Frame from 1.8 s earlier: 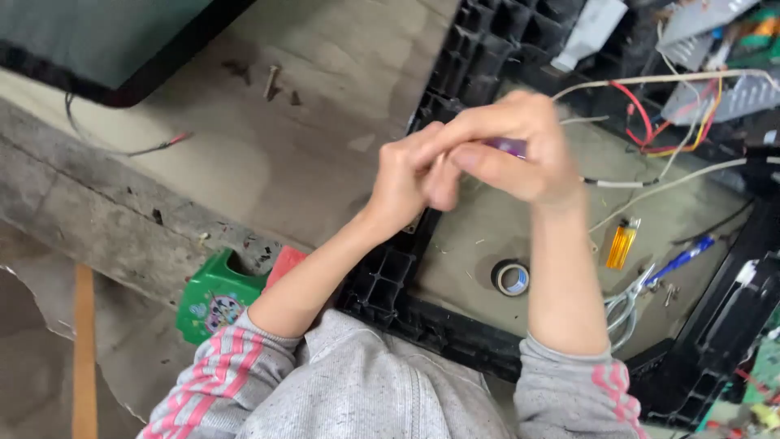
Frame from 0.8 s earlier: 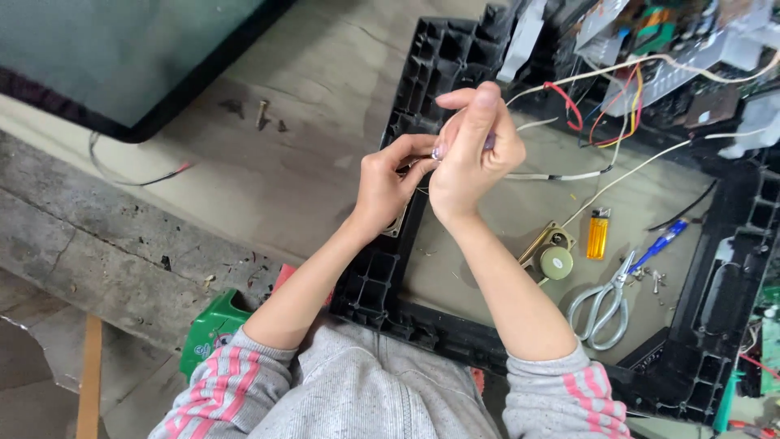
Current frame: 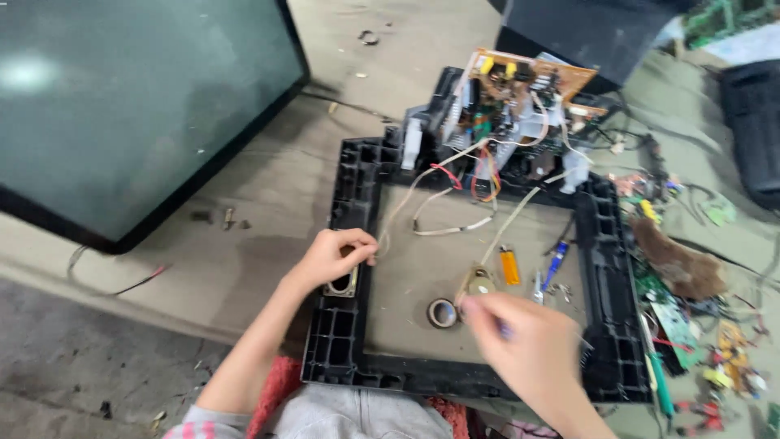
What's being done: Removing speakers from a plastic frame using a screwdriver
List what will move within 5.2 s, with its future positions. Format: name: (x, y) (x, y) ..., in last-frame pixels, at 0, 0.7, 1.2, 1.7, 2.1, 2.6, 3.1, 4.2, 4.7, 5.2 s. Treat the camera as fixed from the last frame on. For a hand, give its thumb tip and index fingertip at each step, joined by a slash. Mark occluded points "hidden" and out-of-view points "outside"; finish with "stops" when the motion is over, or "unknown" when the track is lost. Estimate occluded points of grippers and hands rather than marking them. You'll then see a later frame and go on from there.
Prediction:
purple-handled screwdriver: (502, 329) outside (554, 429) (528, 389) (505, 353) (474, 376) (446, 384) (469, 421) (459, 422) (440, 428)
black plastic TV frame: (475, 268) (474, 270) (490, 276) (496, 281) (511, 268) stops
small dark screw: (245, 224) (245, 224) (245, 224) (245, 224) (245, 224) (245, 224) hidden (400, 347) stops
left hand: (374, 250)/(376, 253) (379, 237)/(363, 268) (391, 254)/(380, 289) (403, 278)/(405, 299) (339, 264)/(362, 275) (216, 249)/(217, 234) (233, 228)/(235, 218) (394, 347)/(404, 345) (393, 350)/(405, 349) (396, 353)/(408, 346)
right hand: (470, 305)/(468, 307) (578, 372)/(605, 380) (580, 384)/(625, 387) (594, 371)/(639, 370) (491, 318)/(489, 309) (457, 340)/(446, 333) (510, 388)/(491, 386) outside outside outside

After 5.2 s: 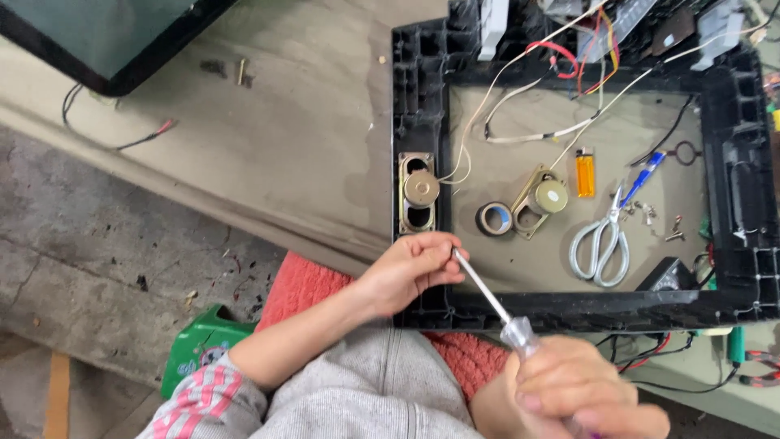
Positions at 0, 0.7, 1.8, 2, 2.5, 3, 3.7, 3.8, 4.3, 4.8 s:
purple-handled screwdriver: (518, 334) (553, 319) (506, 233) (509, 239) (481, 221) (459, 196) (483, 200) (482, 196) (482, 214) (487, 217)
small dark screw: (453, 250) (467, 244) (432, 215) (433, 220) (424, 212) hidden hidden hidden hidden hidden
left hand: (448, 252)/(462, 246) (406, 262)/(408, 252) (423, 196)/(426, 161) (426, 196)/(426, 160) (430, 198)/(428, 162) (461, 216)/(452, 206) (462, 221)/(469, 185) (458, 218)/(466, 182) (460, 225)/(467, 179) (462, 227)/(469, 190)
right hand: (545, 395)/(591, 416) (698, 405)/(647, 384) (591, 258)/(566, 237) (582, 259)/(574, 253) (562, 204)/(527, 215) (486, 163)/(467, 168) (464, 205)/(488, 174) (476, 216)/(500, 158) (463, 227)/(491, 179) (458, 227)/(484, 187)

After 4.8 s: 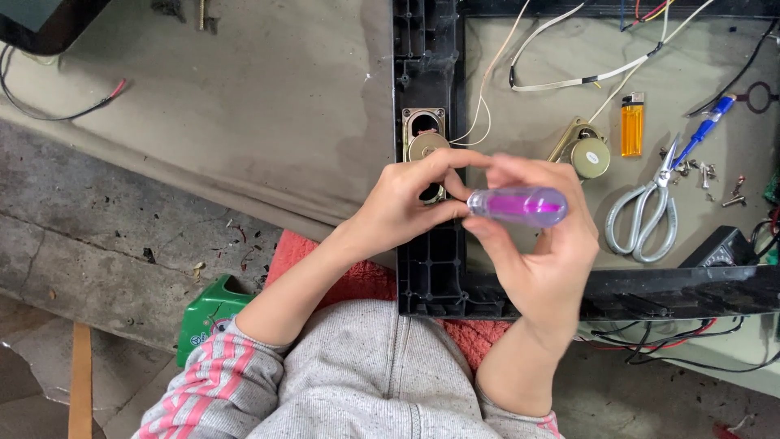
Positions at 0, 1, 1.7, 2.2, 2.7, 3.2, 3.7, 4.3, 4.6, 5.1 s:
purple-handled screwdriver: (507, 205) (500, 213) (489, 208) (488, 215) (490, 216) (490, 215) (502, 207) (493, 219) (498, 208) (498, 214)
left hand: (474, 209)/(484, 162) (470, 212)/(480, 164) (459, 200)/(475, 198) (467, 209)/(466, 203) (468, 216)/(464, 204) (468, 209)/(471, 203) (478, 245)/(482, 190) (469, 221)/(489, 202) (479, 214)/(484, 193) (476, 222)/(511, 188)
right hand: (468, 219)/(504, 163) (483, 248)/(528, 174) (498, 246)/(530, 178) (481, 229)/(522, 195) (478, 228)/(516, 193) (501, 231)/(518, 190) (477, 203)/(554, 189) (483, 232)/(510, 204) (484, 208)/(545, 188) (487, 233)/(513, 186)

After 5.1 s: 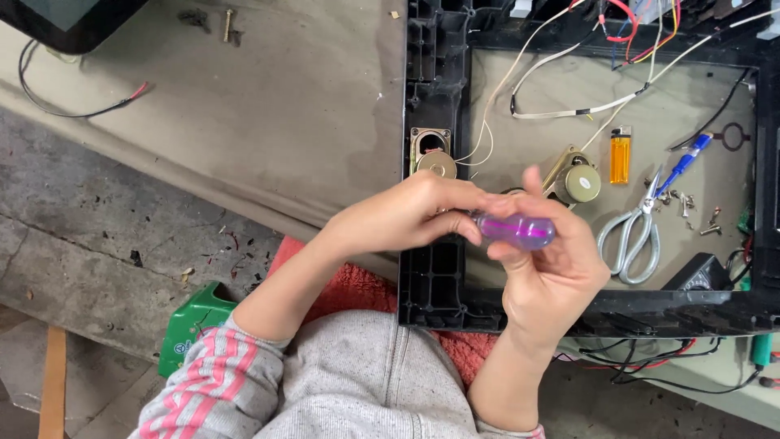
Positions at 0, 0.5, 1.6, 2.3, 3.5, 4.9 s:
purple-handled screwdriver: (507, 228) (509, 238) (506, 233) (558, 234) (532, 227) (544, 231)
left hand: (482, 235)/(516, 206) (491, 253)/(516, 236) (510, 248)/(518, 229) (561, 246)/(543, 222) (557, 241)/(560, 206) (530, 248)/(537, 255)
right hand: (498, 245)/(521, 203) (497, 253)/(511, 178) (511, 241)/(484, 206) (523, 230)/(579, 211) (503, 233)/(513, 203) (551, 243)/(514, 208)

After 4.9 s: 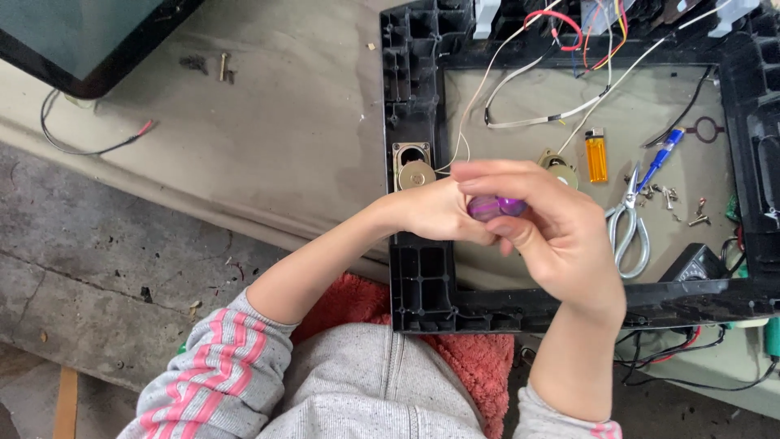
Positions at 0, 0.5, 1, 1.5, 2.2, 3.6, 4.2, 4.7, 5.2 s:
purple-handled screwdriver: (491, 209) (483, 223) (479, 234) (476, 222) (512, 248) (532, 253) (547, 275) (544, 294) (542, 290)
small dark screw: hidden hidden hidden hidden hidden (393, 200) (437, 234) (432, 235) (433, 240)
left hand: (500, 238)/(507, 244) (477, 259)/(513, 246) (484, 239)/(502, 225) (480, 233)/(457, 224) (496, 230)/(487, 229) (391, 201)/(379, 194) (433, 240)/(431, 230) (427, 241)/(427, 234) (429, 244)/(428, 240)
right hand: (495, 216)/(466, 192) (481, 226)/(471, 213) (480, 228)/(468, 223) (460, 212)/(467, 201) (505, 249)/(526, 219) (581, 244)/(553, 240) (611, 288)/(569, 266) (614, 320)/(576, 285) (612, 320)/(573, 286)

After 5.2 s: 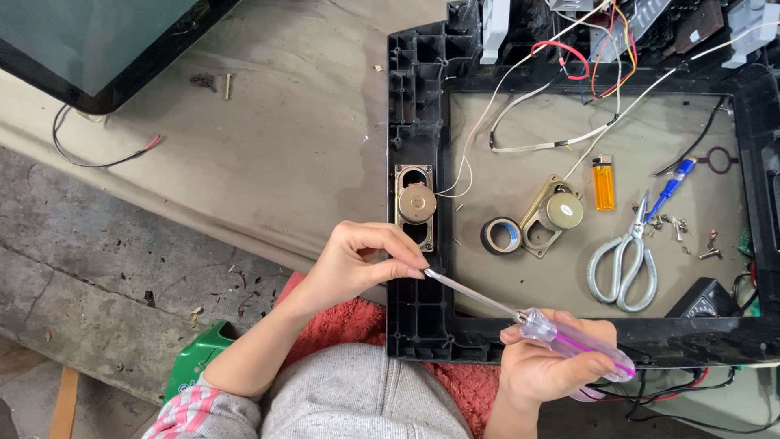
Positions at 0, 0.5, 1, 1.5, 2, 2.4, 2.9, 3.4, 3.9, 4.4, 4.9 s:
purple-handled screwdriver: (536, 326) (512, 309) (453, 273) (433, 280) (420, 291) (415, 288) (416, 274) (422, 269) (421, 237) (425, 218) (428, 237)
small dark screw: (424, 271) (401, 256) (392, 245) hidden hidden hidden hidden hidden hidden hidden hidden
left hand: (419, 275)/(419, 271) (405, 266)/(411, 253) (399, 249)/(400, 211) (388, 249)/(388, 207) (388, 249)/(384, 205) (386, 248)/(382, 207) (373, 212)/(377, 186) (415, 226)/(414, 179) (399, 250)/(402, 241) (406, 235)/(417, 238) (410, 250)/(410, 240)
right hand: (606, 364)/(569, 322) (555, 329)/(552, 303) (456, 268)/(475, 256) (432, 276)/(453, 261) (411, 292)/(437, 272) (406, 288)/(432, 267) (405, 260)/(425, 251) (404, 260)/(428, 246) (376, 233)/(413, 225) (444, 229)/(464, 188) (398, 248)/(429, 206)

